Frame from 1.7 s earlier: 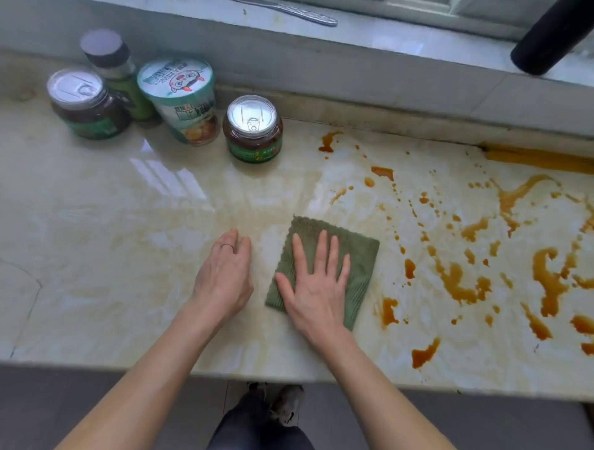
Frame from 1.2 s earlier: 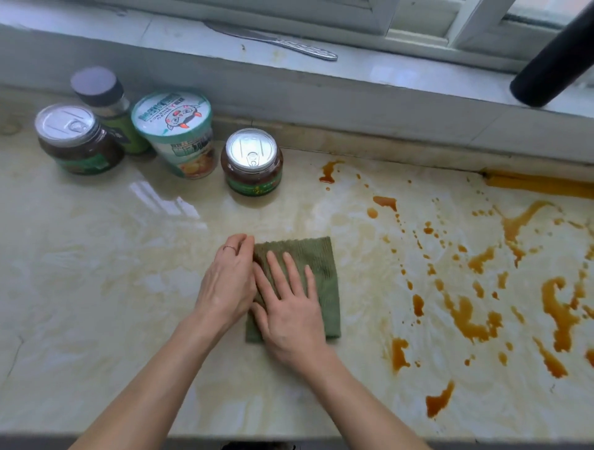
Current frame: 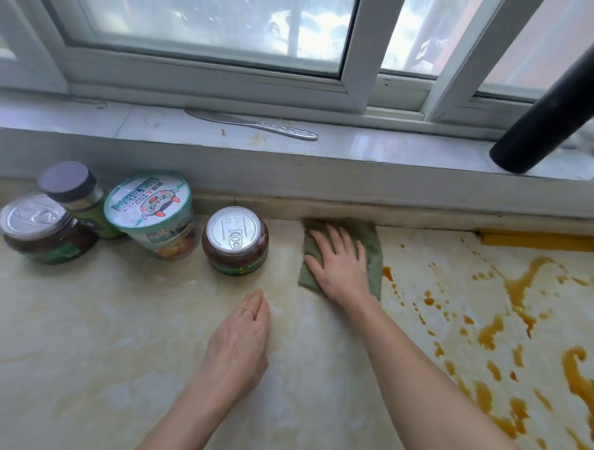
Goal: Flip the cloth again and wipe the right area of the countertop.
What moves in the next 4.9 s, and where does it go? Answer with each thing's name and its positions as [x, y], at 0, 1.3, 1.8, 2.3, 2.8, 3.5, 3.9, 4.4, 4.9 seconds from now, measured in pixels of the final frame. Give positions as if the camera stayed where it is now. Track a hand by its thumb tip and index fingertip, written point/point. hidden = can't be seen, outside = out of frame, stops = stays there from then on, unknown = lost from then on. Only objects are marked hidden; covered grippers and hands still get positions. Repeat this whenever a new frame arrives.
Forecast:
green cleaning cloth: [342, 260] [363, 316] [347, 368] [330, 418] [352, 438] [384, 449] outside outside outside
left hand: [260, 329]/[268, 279] [255, 338]/[262, 288] [265, 338]/[260, 291] [275, 337]/[260, 294] [299, 365]/[297, 321] [314, 397]/[311, 350] [315, 433]/[313, 379] [307, 435]/[317, 378] [307, 440]/[314, 377]
right hand: [309, 253]/[316, 228] [324, 305]/[341, 275] [306, 365]/[316, 321] [285, 430]/[291, 378] outside/[305, 402] outside/[342, 402] outside/[337, 419] outside outside

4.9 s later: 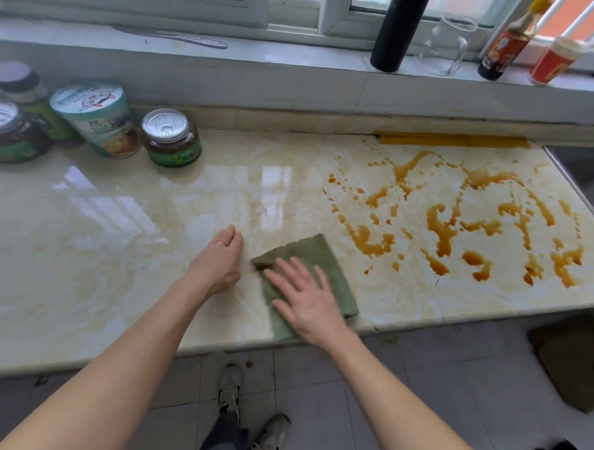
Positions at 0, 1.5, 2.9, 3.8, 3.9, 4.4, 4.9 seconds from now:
green cleaning cloth: [304, 286] [358, 286] [305, 237] [322, 197] [328, 190] [338, 177] [360, 160]
left hand: [230, 258]/[236, 224] [230, 265]/[235, 226] [262, 228]/[263, 205] [280, 189]/[280, 165] [282, 186]/[283, 162] [295, 175]/[292, 153] [293, 176]/[292, 151]
right hand: [276, 296]/[270, 266] [330, 291]/[324, 265] [277, 238]/[277, 213] [293, 192]/[298, 174] [304, 188]/[307, 168] [318, 177]/[313, 160] [340, 151]/[344, 137]

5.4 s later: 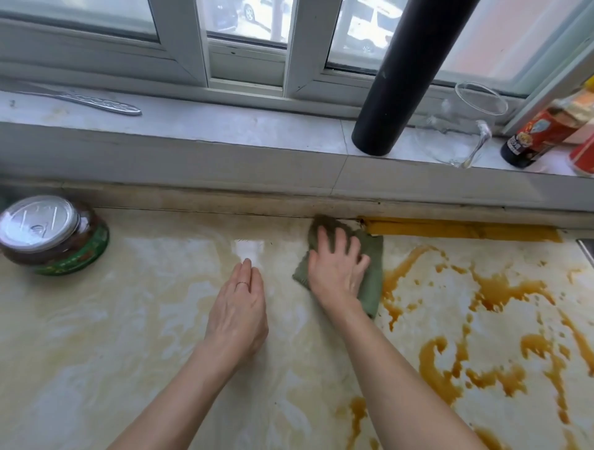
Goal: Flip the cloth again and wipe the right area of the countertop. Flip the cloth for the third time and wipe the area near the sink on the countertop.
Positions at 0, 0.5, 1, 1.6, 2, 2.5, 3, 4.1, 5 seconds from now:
green cleaning cloth: [342, 265] [311, 272] [330, 315] [318, 365] [310, 392] [292, 448] outside outside outside
left hand: [255, 290]/[250, 252] [254, 294]/[254, 254] [246, 297]/[254, 256] [243, 345]/[255, 297] [218, 364]/[238, 314] [215, 376]/[232, 323] [232, 395]/[257, 339] outside [287, 441]/[312, 437]
right hand: [311, 249]/[323, 225] [274, 269]/[284, 239] [294, 315]/[301, 280] [278, 356]/[295, 319] [269, 383]/[288, 341] [249, 437]/[266, 388] outside outside [416, 429]/[376, 429]

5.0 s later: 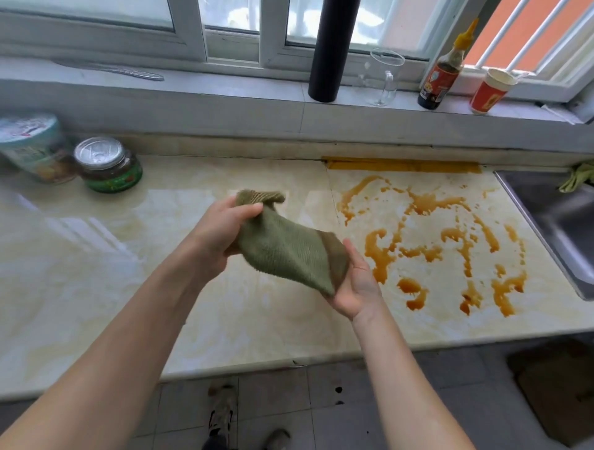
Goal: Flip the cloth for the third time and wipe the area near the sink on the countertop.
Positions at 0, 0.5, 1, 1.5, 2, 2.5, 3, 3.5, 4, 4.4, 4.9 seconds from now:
green cleaning cloth: [291, 245] [302, 240] [301, 292] [340, 286] [335, 303] [331, 306] [316, 296] [322, 267] [336, 236] [341, 230] [356, 205]
left hand: [261, 205]/[274, 203] [250, 244]/[249, 248] [234, 253]/[236, 267] [235, 259]/[236, 244] [250, 266]/[261, 236] [257, 280]/[260, 244] [251, 280]/[260, 243] [258, 268]/[263, 245] [293, 226]/[299, 208] [300, 222]/[303, 199] [314, 212]/[307, 194]
right hand: [344, 239]/[320, 239] [338, 200]/[335, 188] [313, 288]/[333, 261] [303, 280]/[309, 258] [302, 303]/[307, 273] [297, 310]/[297, 276] [290, 309]/[281, 279] [293, 276]/[285, 250] [315, 243]/[307, 223] [316, 230]/[312, 211] [331, 203]/[328, 187]

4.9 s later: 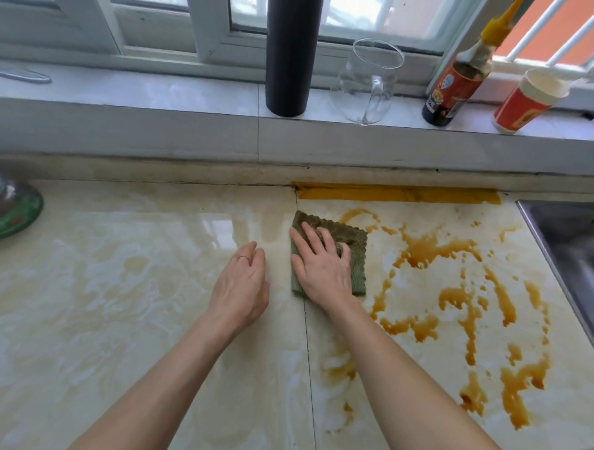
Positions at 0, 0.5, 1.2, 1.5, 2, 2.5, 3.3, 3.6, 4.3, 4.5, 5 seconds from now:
green cleaning cloth: [329, 255] [335, 235] [340, 225] [344, 246] [336, 283] [354, 299] [360, 350] [348, 379] [334, 424] [370, 410] [356, 427]
left hand: [266, 273]/[260, 244] [276, 279]/[261, 235] [274, 281]/[261, 236] [270, 283]/[260, 236] [269, 288]/[260, 238] [270, 307]/[263, 259] [267, 334]/[265, 288] [266, 334]/[264, 289] [265, 335]/[264, 291] [276, 352]/[282, 308] [287, 378]/[299, 325]
right hand: [295, 252]/[295, 227] [299, 229]/[302, 204] [306, 220]/[311, 195] [307, 242]/[316, 214] [302, 286]/[301, 253] [319, 302]/[320, 267] [323, 351]/[324, 312] [312, 389]/[308, 346] [298, 440]/[293, 390] [329, 407]/[333, 361] [311, 436]/[317, 385]

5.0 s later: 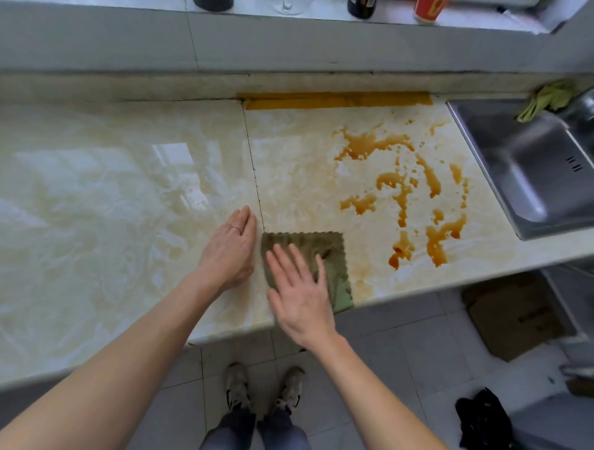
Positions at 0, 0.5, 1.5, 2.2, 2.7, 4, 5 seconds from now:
green cleaning cloth: [307, 275] [317, 271] [339, 260] [333, 234] [327, 211] [338, 168] [342, 127]
left hand: [246, 247]/[252, 205] [250, 245]/[251, 206] [252, 242]/[249, 207] [256, 239]/[252, 205] [268, 207]/[271, 182] [307, 174]/[288, 143] [313, 195]/[288, 144]
right hand: [270, 285]/[273, 250] [291, 292]/[281, 260] [305, 270]/[301, 237] [300, 243]/[295, 213] [295, 222]/[289, 194] [313, 173]/[309, 148] [316, 125]/[318, 107]

